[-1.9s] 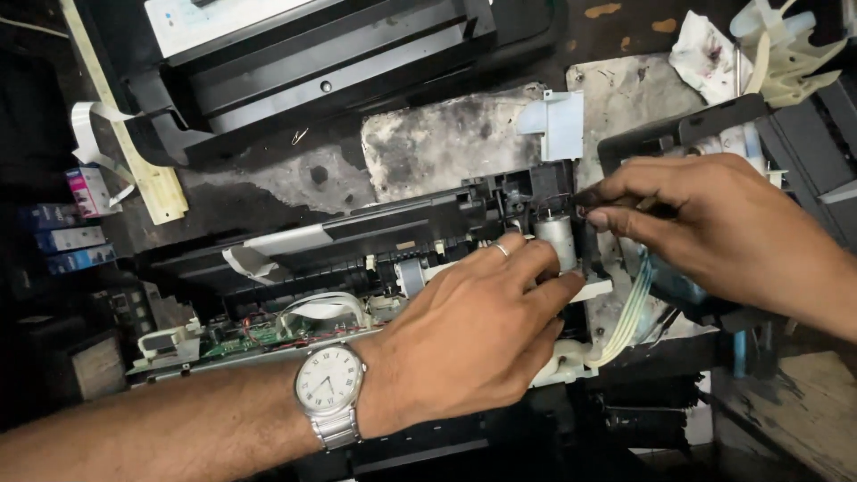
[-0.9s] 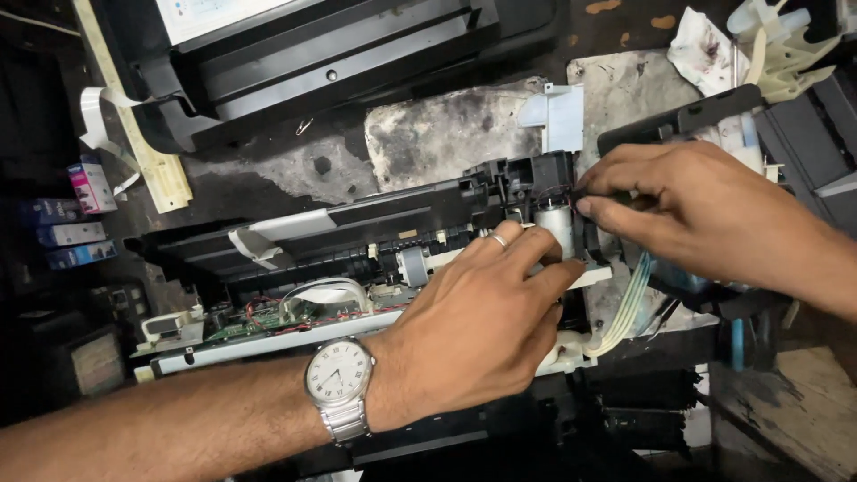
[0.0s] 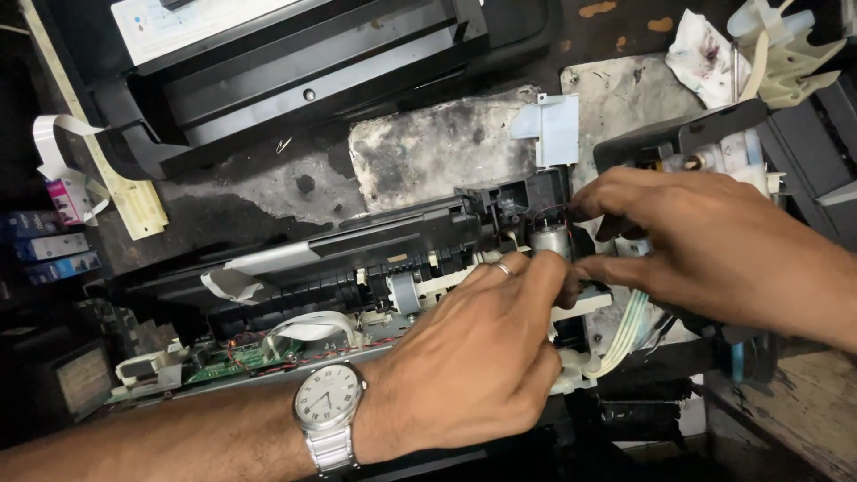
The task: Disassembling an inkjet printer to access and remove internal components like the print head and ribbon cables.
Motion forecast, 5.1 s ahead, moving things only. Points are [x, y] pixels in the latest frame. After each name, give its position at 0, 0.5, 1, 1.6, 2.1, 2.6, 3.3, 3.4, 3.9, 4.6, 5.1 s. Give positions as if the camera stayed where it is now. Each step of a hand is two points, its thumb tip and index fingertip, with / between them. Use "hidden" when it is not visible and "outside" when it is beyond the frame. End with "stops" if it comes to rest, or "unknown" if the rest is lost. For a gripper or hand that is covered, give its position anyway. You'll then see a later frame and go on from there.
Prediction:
small blue screwdriver: hidden hidden hidden hidden hidden hidden [796, 276] [785, 255] [808, 250] [682, 296] [654, 291]
left hand: [535, 342]/[547, 314] [515, 314]/[554, 301] [523, 287]/[560, 264] [560, 275]/[555, 258] [522, 297]/[565, 270] [527, 306]/[563, 286] [543, 310]/[564, 307] [545, 305]/[559, 301] [531, 305]/[549, 312] [560, 324]/[572, 288] [547, 329]/[566, 291]
right hand: [585, 273]/[579, 209] [585, 266]/[579, 206] [587, 266]/[577, 213] [582, 275]/[585, 212] [599, 278]/[591, 219] [588, 274]/[604, 225] [823, 272]/[848, 259] [785, 275]/[809, 266] [805, 266]/[813, 251] [679, 325]/[668, 288] [639, 315]/[644, 285]

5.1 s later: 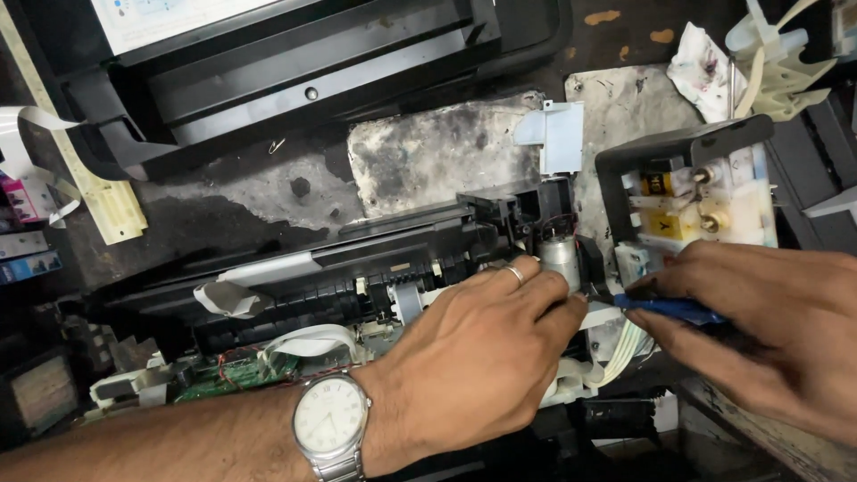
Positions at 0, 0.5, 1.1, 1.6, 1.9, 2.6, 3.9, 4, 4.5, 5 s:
small blue screwdriver: [663, 308] [664, 314] [664, 311] [663, 327] [665, 313] [666, 303] [681, 309] [680, 309] [669, 315] [662, 301]
left hand: [558, 345]/[575, 306] [550, 350]/[574, 305] [541, 355]/[577, 299] [543, 359]/[565, 319] [544, 356]/[569, 316] [550, 345]/[561, 323] [546, 343]/[557, 327] [550, 347]/[559, 327] [559, 345]/[556, 331] [558, 338]/[569, 325]
right hand: [647, 331]/[650, 301] [650, 335]/[634, 301] [630, 324]/[633, 301] [629, 338]/[623, 308] [631, 327]/[640, 305] [640, 321]/[643, 288] [651, 301]/[650, 304] [646, 302]/[648, 299] [636, 315]/[648, 304] [633, 304]/[641, 309]

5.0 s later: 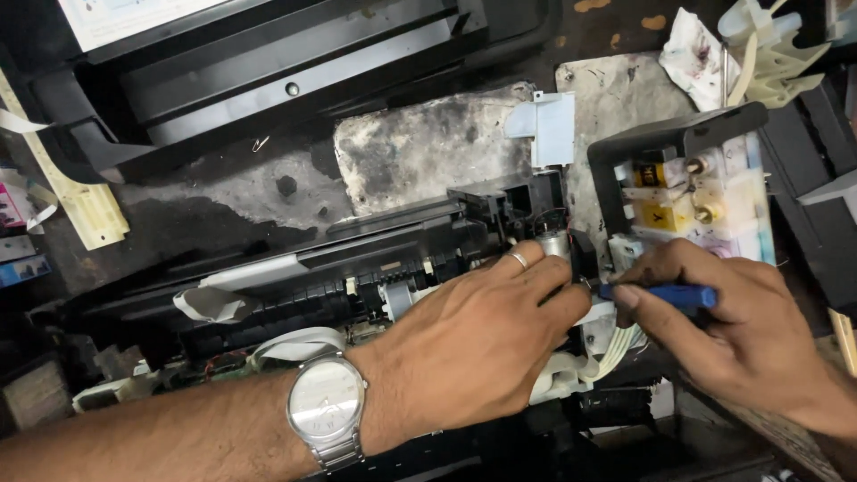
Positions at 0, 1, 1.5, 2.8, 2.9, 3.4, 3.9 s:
small blue screwdriver: [659, 295] [673, 286] [662, 307] [703, 309] [686, 309] [660, 318] [639, 306]
left hand: [554, 335]/[565, 322] [573, 348]/[561, 308] [564, 347]/[557, 321] [562, 290]/[576, 303] [565, 289]/[579, 299] [562, 286]/[576, 304] [554, 328]/[558, 329]
right hand: [630, 298]/[638, 303] [645, 298]/[659, 307] [636, 321]/[638, 297] [668, 316]/[665, 287] [649, 316]/[653, 287] [629, 332]/[632, 293] [607, 322]/[623, 297]

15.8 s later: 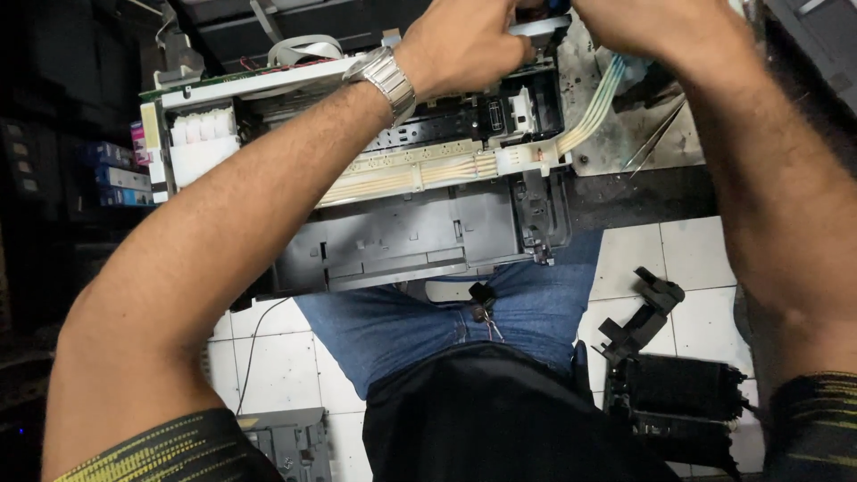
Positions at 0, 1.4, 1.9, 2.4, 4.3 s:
small piece of black tape: hidden [115, 296] [133, 200] hidden hidden
left hand: [514, 49]/[515, 33] [130, 291]/[118, 270] [135, 210]/[115, 188] [132, 138]/[119, 122] unknown

